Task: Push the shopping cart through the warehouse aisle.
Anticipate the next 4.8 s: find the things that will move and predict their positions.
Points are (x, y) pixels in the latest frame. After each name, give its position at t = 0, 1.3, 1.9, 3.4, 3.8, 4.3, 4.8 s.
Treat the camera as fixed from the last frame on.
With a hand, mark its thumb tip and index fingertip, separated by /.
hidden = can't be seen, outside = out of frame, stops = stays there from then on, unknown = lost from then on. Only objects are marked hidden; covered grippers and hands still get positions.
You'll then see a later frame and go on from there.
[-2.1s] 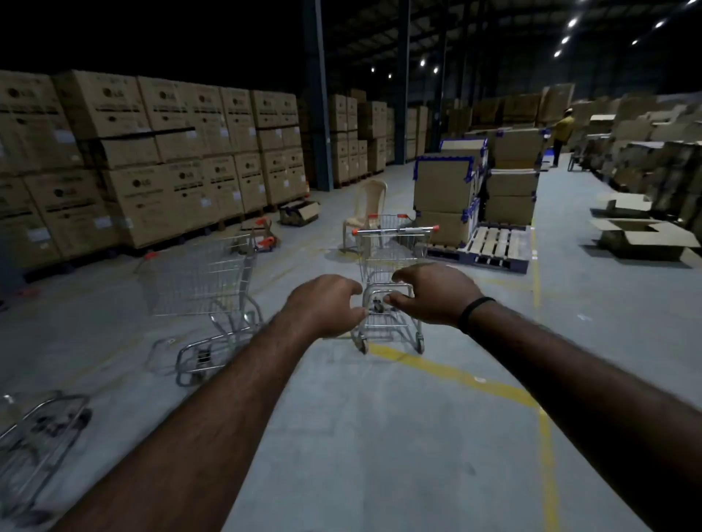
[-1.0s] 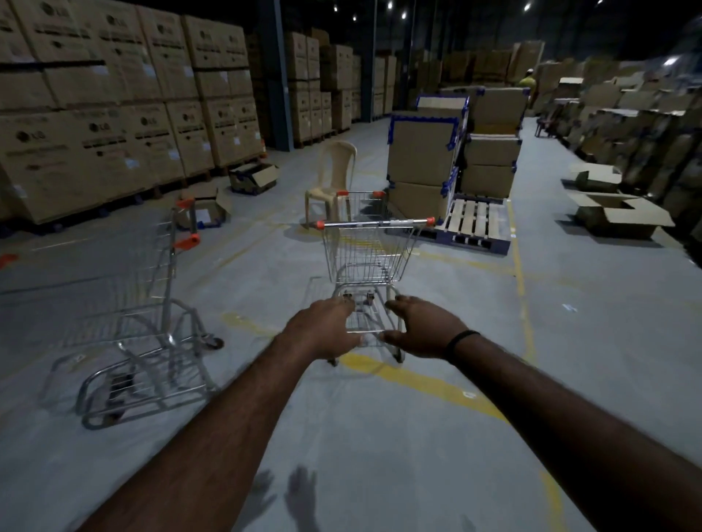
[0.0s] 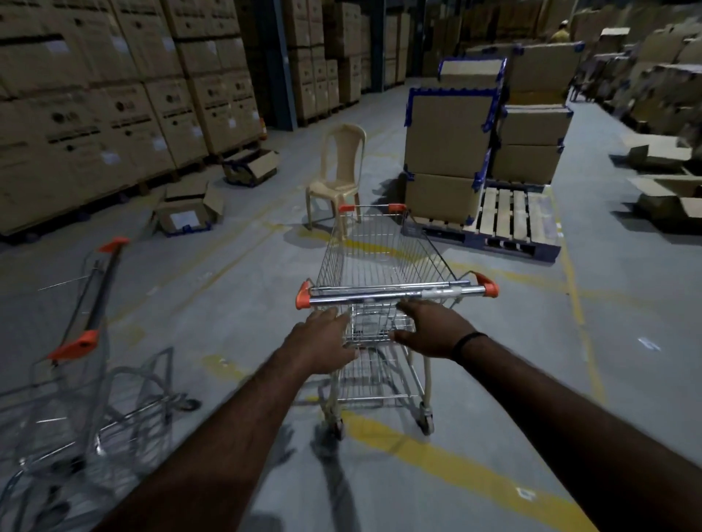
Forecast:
wire shopping cart with two orange front corners: (378, 291) (424, 290) (491, 317) outside outside outside hidden
left hand: (360, 349)/(347, 310) (383, 285)/(379, 276) (431, 291)/(431, 291) (663, 435)/(659, 423) outside outside outside
right hand: (390, 331)/(398, 300) (395, 284)/(417, 302) (455, 313)/(495, 320) (690, 484)/outside outside outside outside

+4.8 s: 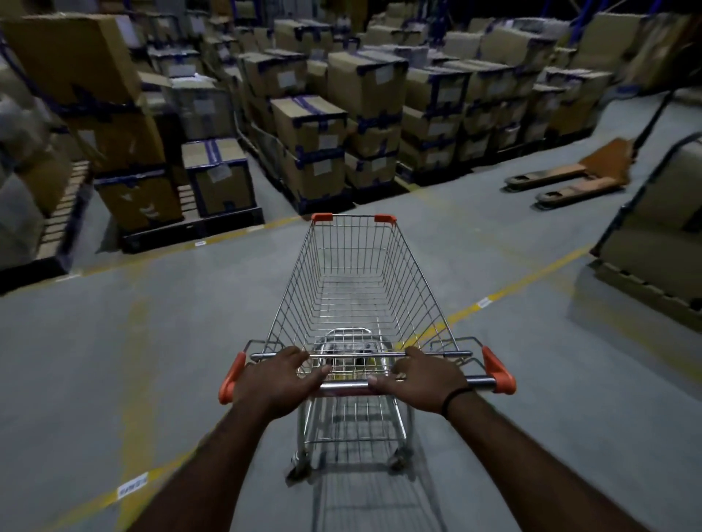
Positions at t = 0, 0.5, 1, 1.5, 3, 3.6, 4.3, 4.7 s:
wire shopping cart with two orange front corners: (354, 316) (448, 269) (492, 221) (536, 196) (548, 134) (535, 117) (523, 111) (523, 112)
left hand: (328, 365)/(308, 350) (415, 305)/(390, 299) (464, 245)/(445, 245) (509, 216)/(493, 218) (548, 149)/(530, 161) (542, 129)/(526, 143) (531, 120)/(519, 135) (529, 122)/(521, 135)
right hand: (368, 381)/(393, 373) (449, 322)/(462, 326) (489, 258)/(503, 278) (533, 221)/(545, 246) (567, 150)/(570, 164) (552, 131)/(552, 143) (536, 125)/(536, 133) (534, 124)/(533, 130)

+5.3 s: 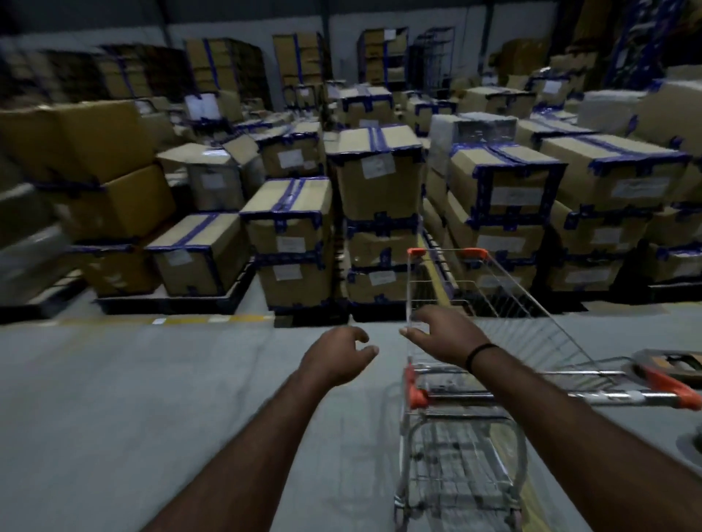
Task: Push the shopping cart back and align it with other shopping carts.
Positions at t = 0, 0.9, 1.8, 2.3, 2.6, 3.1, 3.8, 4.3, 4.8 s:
left hand: (377, 346)/(365, 337) outside unknown
right hand: (401, 328)/(412, 315) outside unknown

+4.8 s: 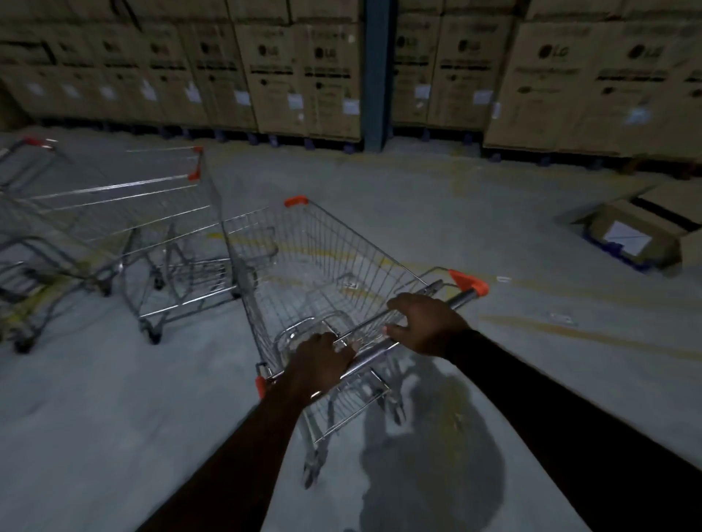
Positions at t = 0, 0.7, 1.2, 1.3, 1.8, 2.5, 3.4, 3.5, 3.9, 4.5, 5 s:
wire shopping cart with one orange front corner: (324, 302) (299, 310) (284, 338) (278, 349) (249, 402) outside outside outside outside outside outside
left hand: (350, 346)/(335, 345) (344, 354)/(322, 358) (381, 381)/(360, 395) (385, 390)/(365, 405) (413, 437)/(388, 459) outside outside outside unknown
right hand: (383, 327)/(390, 303) (388, 323)/(385, 308) (420, 339)/(404, 322) (422, 343)/(406, 328) (428, 375)/(400, 356) (425, 522)/(382, 499) outside outside outside outside unknown

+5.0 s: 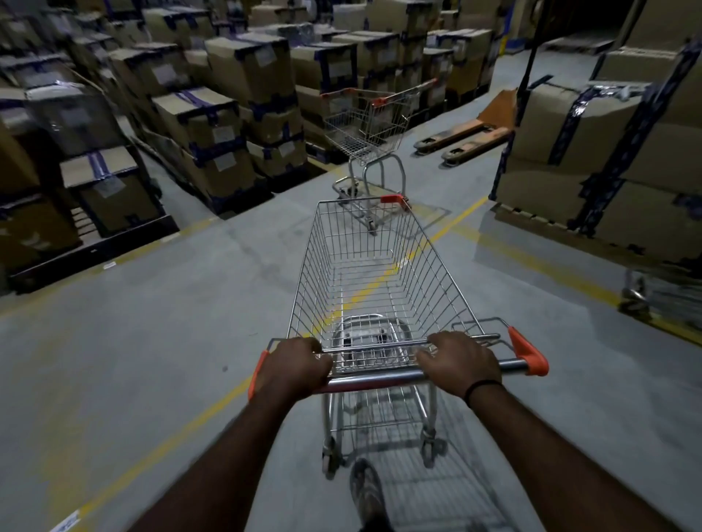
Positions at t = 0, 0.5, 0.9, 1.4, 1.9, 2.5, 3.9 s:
wire shopping cart with one orange front corner: (371, 304) (371, 220) (372, 187) (368, 152) (350, 132) (330, 115) (322, 106)
left hand: (328, 356)/(321, 351) (348, 258)/(341, 264) (359, 214)/(353, 220) (359, 176)/(352, 184) (347, 152)/(341, 160) (330, 130)/(326, 137) (317, 120)/(312, 126)
right hand: (419, 350)/(431, 348) (414, 248)/(423, 251) (413, 203)/(418, 206) (403, 165)/(405, 168) (382, 139)/(385, 145) (360, 121)/(363, 126) (343, 110)/(346, 117)

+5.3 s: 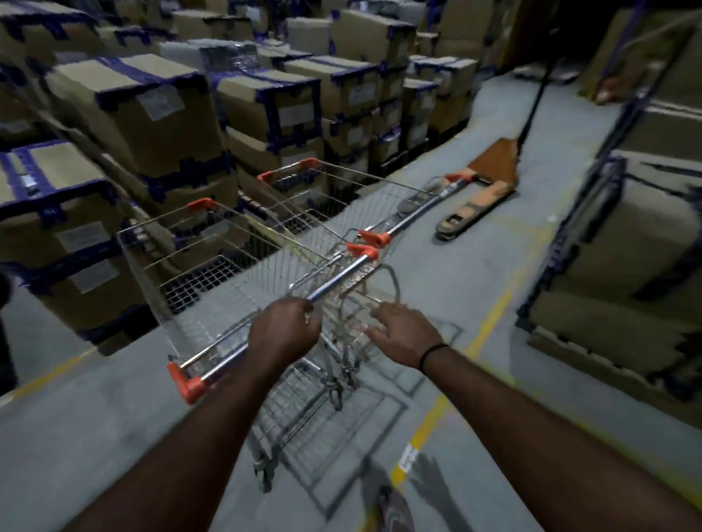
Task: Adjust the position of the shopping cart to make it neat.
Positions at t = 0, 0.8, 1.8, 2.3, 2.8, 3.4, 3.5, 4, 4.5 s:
left hand: (317, 314)/(313, 308) outside outside outside outside outside outside outside outside
right hand: (364, 325)/(373, 320) outside outside outside unknown

